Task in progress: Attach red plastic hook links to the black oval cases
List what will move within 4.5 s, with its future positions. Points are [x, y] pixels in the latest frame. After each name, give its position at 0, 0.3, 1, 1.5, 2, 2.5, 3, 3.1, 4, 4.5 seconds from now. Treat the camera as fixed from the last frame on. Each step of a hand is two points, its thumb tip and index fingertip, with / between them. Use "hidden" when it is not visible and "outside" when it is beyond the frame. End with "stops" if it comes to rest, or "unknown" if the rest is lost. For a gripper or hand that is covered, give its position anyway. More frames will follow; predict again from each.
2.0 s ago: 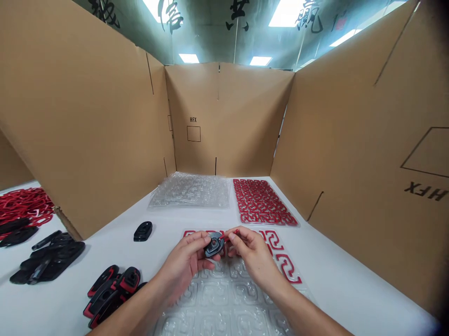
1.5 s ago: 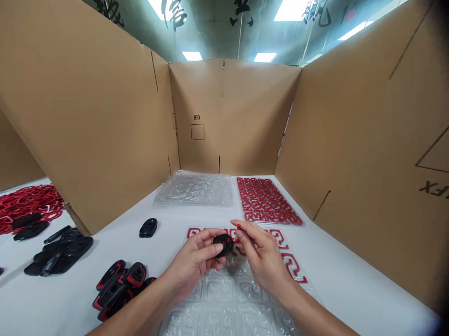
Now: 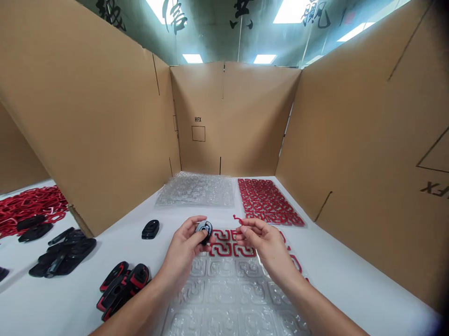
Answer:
black oval case: [204, 231] [212, 252] [209, 248] [213, 252] [213, 254] [218, 266] [220, 270] [220, 270] [197, 242] [186, 235]
red plastic hook link: [239, 223] [234, 230] [227, 233] [227, 229] [228, 230] [229, 242] [229, 244] [229, 244] [221, 240] [203, 222]
left hand: [211, 228]/[204, 219] [226, 241]/[219, 240] [223, 234]/[221, 244] [223, 236]/[224, 243] [225, 238]/[225, 246] [236, 255]/[232, 267] [238, 260]/[235, 271] [238, 260]/[235, 270] [215, 235]/[217, 234] [199, 213]/[195, 228]
right hand: [240, 226]/[242, 225] [238, 229]/[240, 233] [237, 230]/[233, 240] [236, 234]/[234, 237] [237, 232]/[236, 234] [237, 230]/[238, 237] [236, 231]/[237, 239] [236, 231]/[237, 239] [225, 243]/[224, 246] [202, 220]/[198, 224]

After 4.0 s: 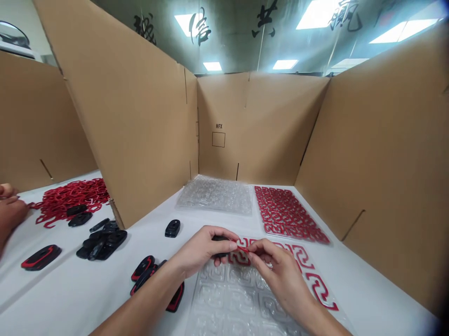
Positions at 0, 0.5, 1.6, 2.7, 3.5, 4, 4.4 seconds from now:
black oval case: [220, 247] [211, 239] [204, 218] [203, 214] [204, 215] [206, 224] [218, 236]
red plastic hook link: [243, 248] [227, 228] [219, 237] [203, 285] [199, 313] stops
left hand: [239, 243]/[239, 242] [224, 219]/[219, 233] [210, 221]/[210, 216] [208, 214]/[206, 205] [208, 214]/[207, 206] [209, 230]/[212, 220] [215, 248]/[219, 234]
right hand: [247, 252]/[246, 254] [225, 226]/[221, 229] [224, 238]/[223, 243] [215, 278]/[210, 284] [212, 291]/[212, 307] [217, 254]/[215, 264] [222, 231]/[219, 234]

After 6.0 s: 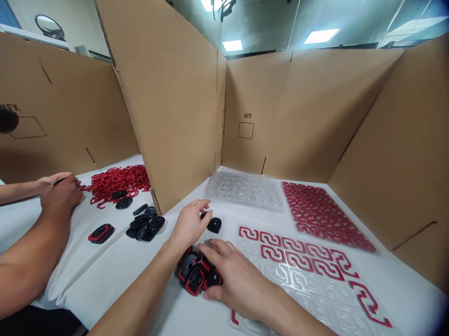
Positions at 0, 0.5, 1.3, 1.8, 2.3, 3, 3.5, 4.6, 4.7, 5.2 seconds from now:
black oval case: [208, 259] [224, 241] [269, 246] [272, 244] [268, 240] [268, 249] [265, 238] [270, 245] [269, 243] [272, 241]
red plastic hook link: [205, 265] [231, 260] [270, 253] [273, 251] [273, 241] [280, 250] [274, 243] [277, 247] [275, 246] [278, 241]
left hand: [209, 211]/[212, 202] [216, 212]/[218, 211] [287, 247]/[288, 248] [285, 241]/[286, 248] [277, 239]/[277, 229] [279, 248]/[281, 253] [276, 243]/[278, 240] [287, 248]/[283, 245] [285, 247]/[283, 242] [284, 248]/[282, 234]
right hand: [206, 292]/[198, 249] [229, 247]/[221, 244] [279, 261]/[272, 236] [275, 256]/[271, 236] [286, 252]/[274, 245] [294, 253]/[282, 246] [283, 251]/[284, 257] [299, 255]/[283, 243] [295, 257]/[281, 250] [293, 258]/[290, 257]

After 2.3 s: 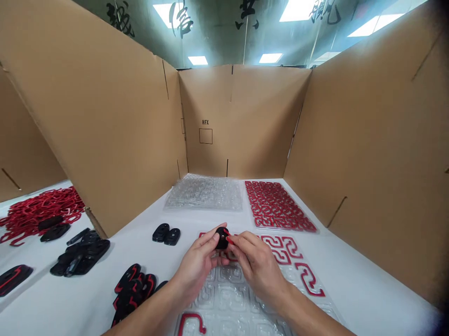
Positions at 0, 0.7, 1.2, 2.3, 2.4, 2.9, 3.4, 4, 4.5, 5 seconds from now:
black oval case: [222, 238] [224, 248] [220, 237] [222, 243] [221, 241] [224, 239] [224, 248] [225, 240] [220, 239] [216, 235]
red plastic hook link: [228, 238] [234, 246] [230, 240] [231, 244] [230, 243] [232, 238] [237, 243] [233, 237] [230, 239] [228, 238]
left hand: [222, 235]/[227, 225] [228, 243]/[232, 248] [223, 240]/[228, 236] [229, 242]/[229, 240] [228, 241]/[230, 236] [226, 243]/[228, 229] [229, 256]/[228, 227] [228, 247]/[228, 229] [228, 243]/[234, 234] [224, 237]/[227, 233]
right hand: [233, 246]/[223, 242] [239, 245]/[228, 241] [231, 246]/[234, 252] [243, 246]/[229, 237] [241, 249]/[228, 245] [237, 251]/[234, 250] [242, 239]/[234, 239] [236, 239]/[231, 243] [233, 241]/[232, 248] [232, 247]/[228, 257]

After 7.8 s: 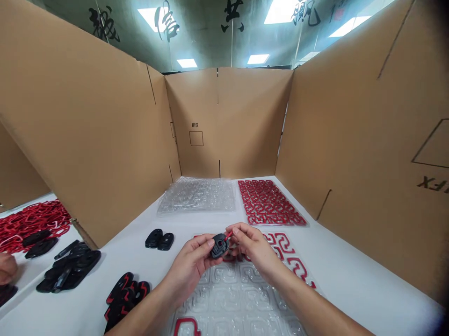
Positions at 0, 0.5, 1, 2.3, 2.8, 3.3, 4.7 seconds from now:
black oval case: [219, 245] [229, 254] [213, 246] [209, 244] [215, 248] [213, 250] [212, 251]
red plastic hook link: [229, 234] [232, 237] [221, 239] [219, 240] [223, 240] [220, 236] [221, 237]
left hand: [218, 240]/[223, 240] [228, 261]/[227, 250] [216, 249]/[216, 245] [214, 237]/[215, 239] [220, 244]/[223, 240] [221, 244]/[222, 239] [217, 243]/[219, 240]
right hand: [231, 229]/[227, 233] [233, 228]/[228, 230] [226, 246]/[222, 243] [227, 241]/[219, 241] [229, 241]/[222, 239] [225, 243]/[224, 254] [224, 238]/[223, 246]

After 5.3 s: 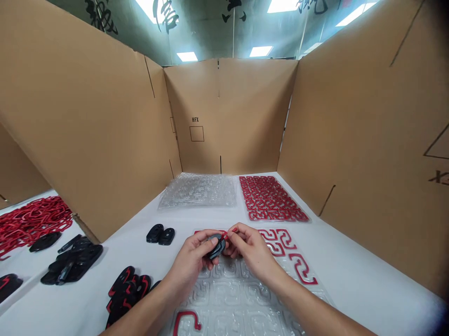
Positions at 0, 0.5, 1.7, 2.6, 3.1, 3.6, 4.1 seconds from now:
left hand: [220, 238]/[224, 236] [218, 237]/[221, 237] [217, 231]/[229, 245] [227, 245]/[230, 242] [225, 245]/[225, 249] [213, 232]/[227, 240] [213, 232]/[226, 239]
right hand: [226, 231]/[227, 240] [228, 236]/[224, 237] [233, 221]/[233, 236] stops

